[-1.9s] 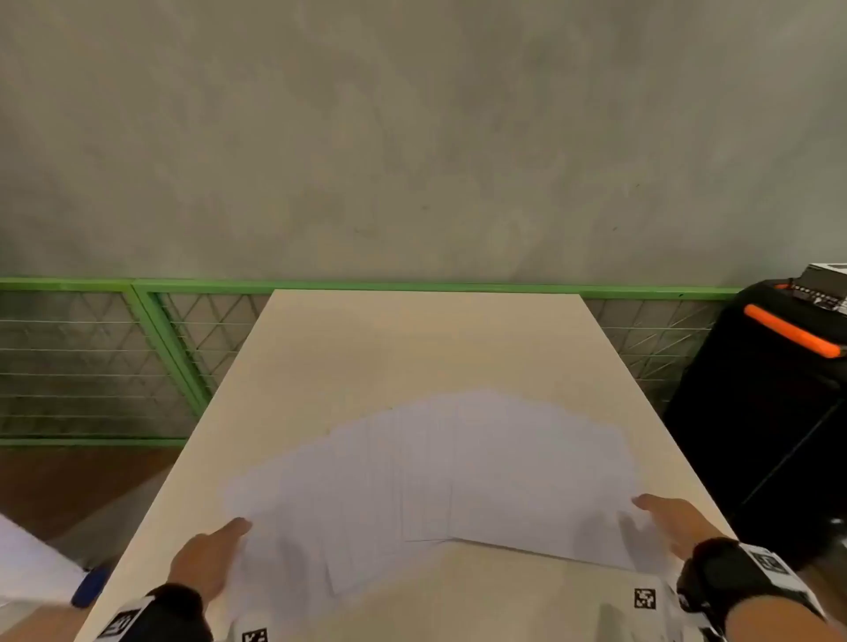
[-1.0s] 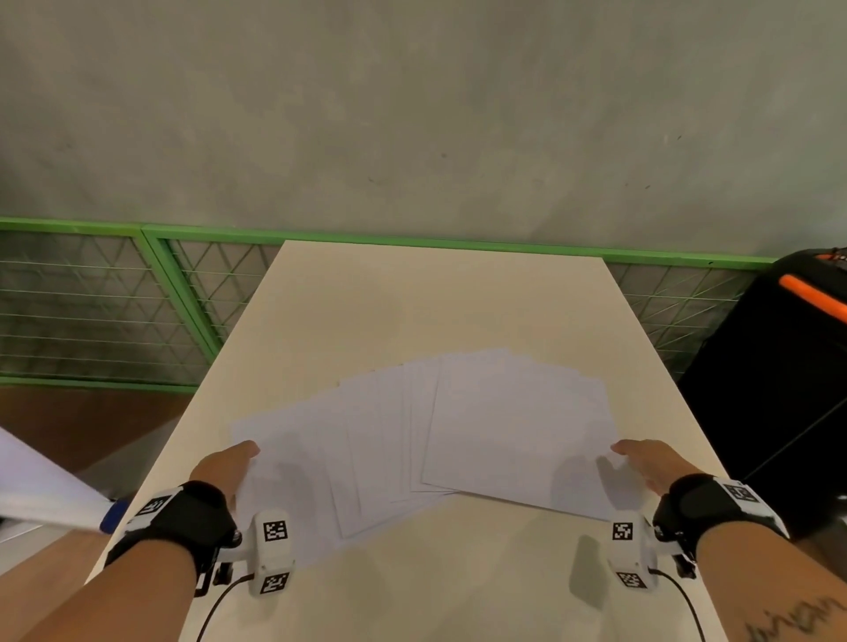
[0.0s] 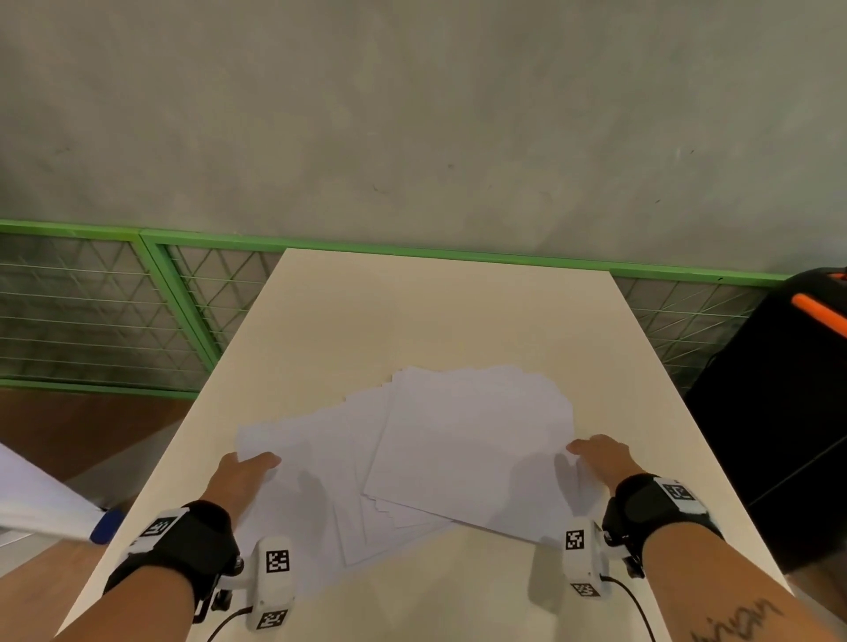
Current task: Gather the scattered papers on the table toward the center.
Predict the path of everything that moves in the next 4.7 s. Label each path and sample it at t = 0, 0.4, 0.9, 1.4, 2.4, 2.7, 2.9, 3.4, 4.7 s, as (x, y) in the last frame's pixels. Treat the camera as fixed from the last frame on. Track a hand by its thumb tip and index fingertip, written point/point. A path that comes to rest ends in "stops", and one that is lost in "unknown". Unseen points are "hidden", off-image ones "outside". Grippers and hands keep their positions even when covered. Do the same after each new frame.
stack of white paper sheets: (416, 461) (404, 462) (389, 465) (372, 469) (384, 486) (388, 493) (397, 500) (404, 468) (442, 410)
left hand: (281, 459)/(247, 457) (280, 464)/(252, 458) (281, 463)/(251, 460) (282, 464)/(254, 459) (301, 500)/(305, 506) (304, 498)/(310, 499) (309, 498)/(312, 495) (312, 481)/(311, 473) (326, 426)/(332, 408)
right hand: (564, 446)/(580, 445) (535, 449)/(537, 446) (504, 447)/(506, 448) (488, 454)/(495, 458) (496, 477)/(512, 485) (489, 487)/(495, 493) (499, 490)/(508, 496) (500, 478)/(502, 489) (553, 435)/(547, 421)

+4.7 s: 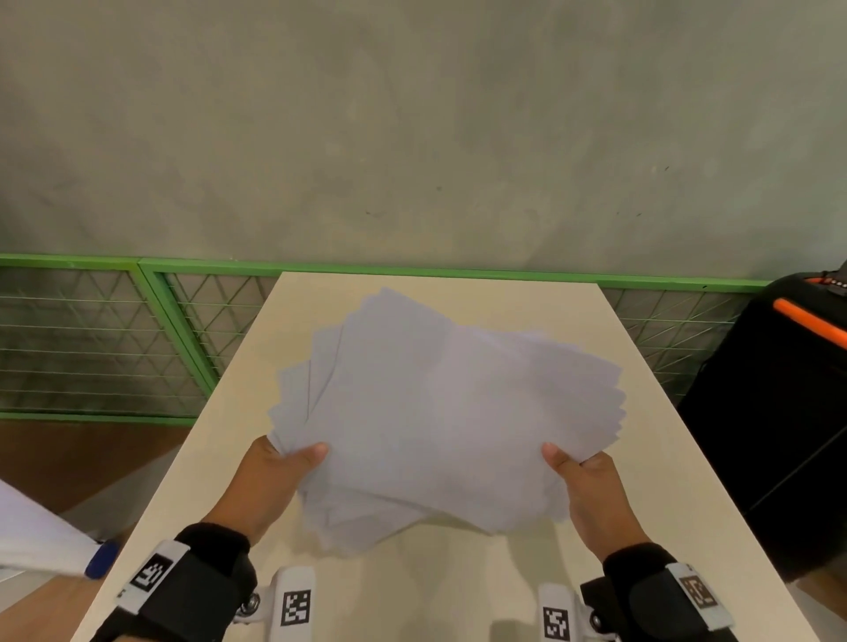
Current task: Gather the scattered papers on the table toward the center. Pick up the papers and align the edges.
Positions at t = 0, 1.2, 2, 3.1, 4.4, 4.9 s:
stack of white paper sheets: (437, 424) (443, 489) (462, 460) (445, 506) (431, 527) (433, 491)
left hand: (324, 444)/(330, 426) (392, 510)/(390, 572) (401, 467)/(421, 486) (387, 520)/(389, 502) (388, 518)/(351, 492) (368, 516)/(374, 496)
right hand: (545, 445)/(539, 431) (514, 518)/(503, 503) (520, 511)/(513, 486) (508, 477)/(507, 479) (485, 531)/(511, 487) (502, 512)/(490, 483)

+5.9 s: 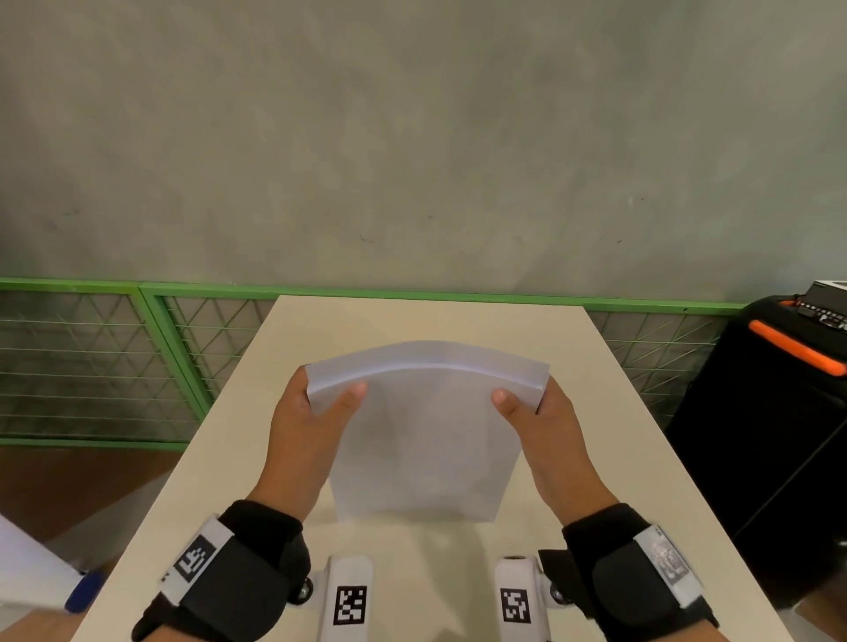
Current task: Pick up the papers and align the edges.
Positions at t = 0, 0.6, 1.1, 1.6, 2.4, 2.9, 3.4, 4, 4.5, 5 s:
left hand: (357, 383)/(349, 363) (328, 338)/(336, 360) (359, 402)/(356, 383) (369, 416)/(351, 394) (366, 415)/(367, 402) (381, 417)/(368, 396) (384, 424)/(371, 395) (380, 426)/(372, 394) (378, 423)/(369, 396) (381, 429)/(371, 401)
right hand: (493, 388)/(498, 369) (512, 361)/(505, 352) (479, 404)/(482, 399) (477, 408)/(495, 388) (490, 411)/(486, 393) (502, 408)/(514, 375) (501, 419)/(508, 371) (515, 390)/(552, 320) (500, 389)/(498, 331) (437, 396)/(432, 313)

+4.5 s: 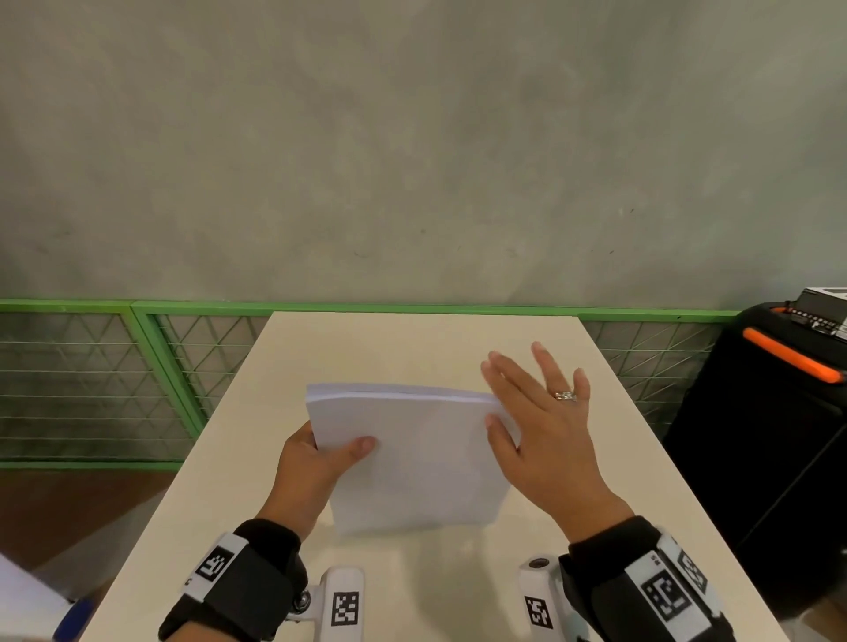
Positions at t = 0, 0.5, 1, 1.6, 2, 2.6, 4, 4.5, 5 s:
left hand: (372, 447)/(362, 418) (375, 453)/(364, 423) (377, 448)/(372, 436) (373, 455)/(371, 430) (382, 476)/(375, 442) (381, 485)/(379, 447) (376, 461)/(376, 438) (373, 450)/(368, 441) (374, 454)/(371, 438)
right hand: (495, 410)/(492, 351) (431, 419)/(424, 335) (368, 445)/(337, 369) (451, 411)/(436, 405) (467, 411)/(469, 357) (499, 404)/(508, 342) (511, 403)/(552, 352) (483, 440)/(479, 423) (495, 394)/(493, 364)

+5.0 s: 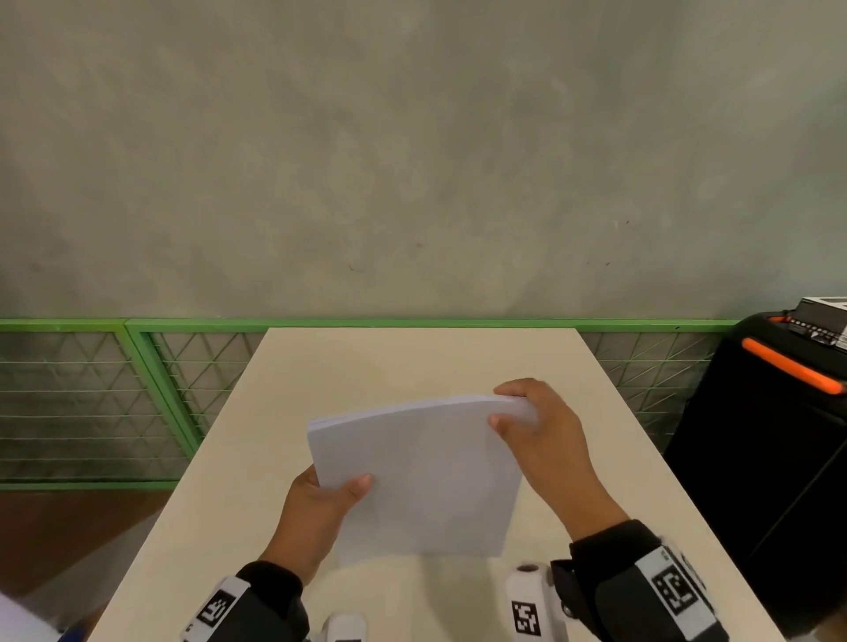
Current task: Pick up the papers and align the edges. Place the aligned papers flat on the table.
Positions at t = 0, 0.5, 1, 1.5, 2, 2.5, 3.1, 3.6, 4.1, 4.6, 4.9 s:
stack of white paper sheets: (422, 481) (415, 494) (414, 432) (433, 484) (427, 503) (423, 488) stops
left hand: (370, 480)/(367, 463) (373, 488)/(372, 469) (348, 443)/(224, 409) (344, 473)/(340, 454) (345, 531)/(338, 507) (326, 551)/(331, 530) (332, 532)/(335, 503) (333, 532)/(333, 517) (334, 531)/(320, 512) (324, 556)/(334, 548) (326, 554)/(333, 515)
right hand: (494, 416)/(491, 386) (427, 463)/(418, 443) (510, 391)/(511, 391) (530, 483)/(524, 454) (529, 539)/(514, 508) (527, 546)/(515, 538) (518, 529)/(504, 505) (521, 527)/(511, 500) (522, 529)/(515, 503) (507, 561)/(511, 530) (516, 548)/(496, 507)

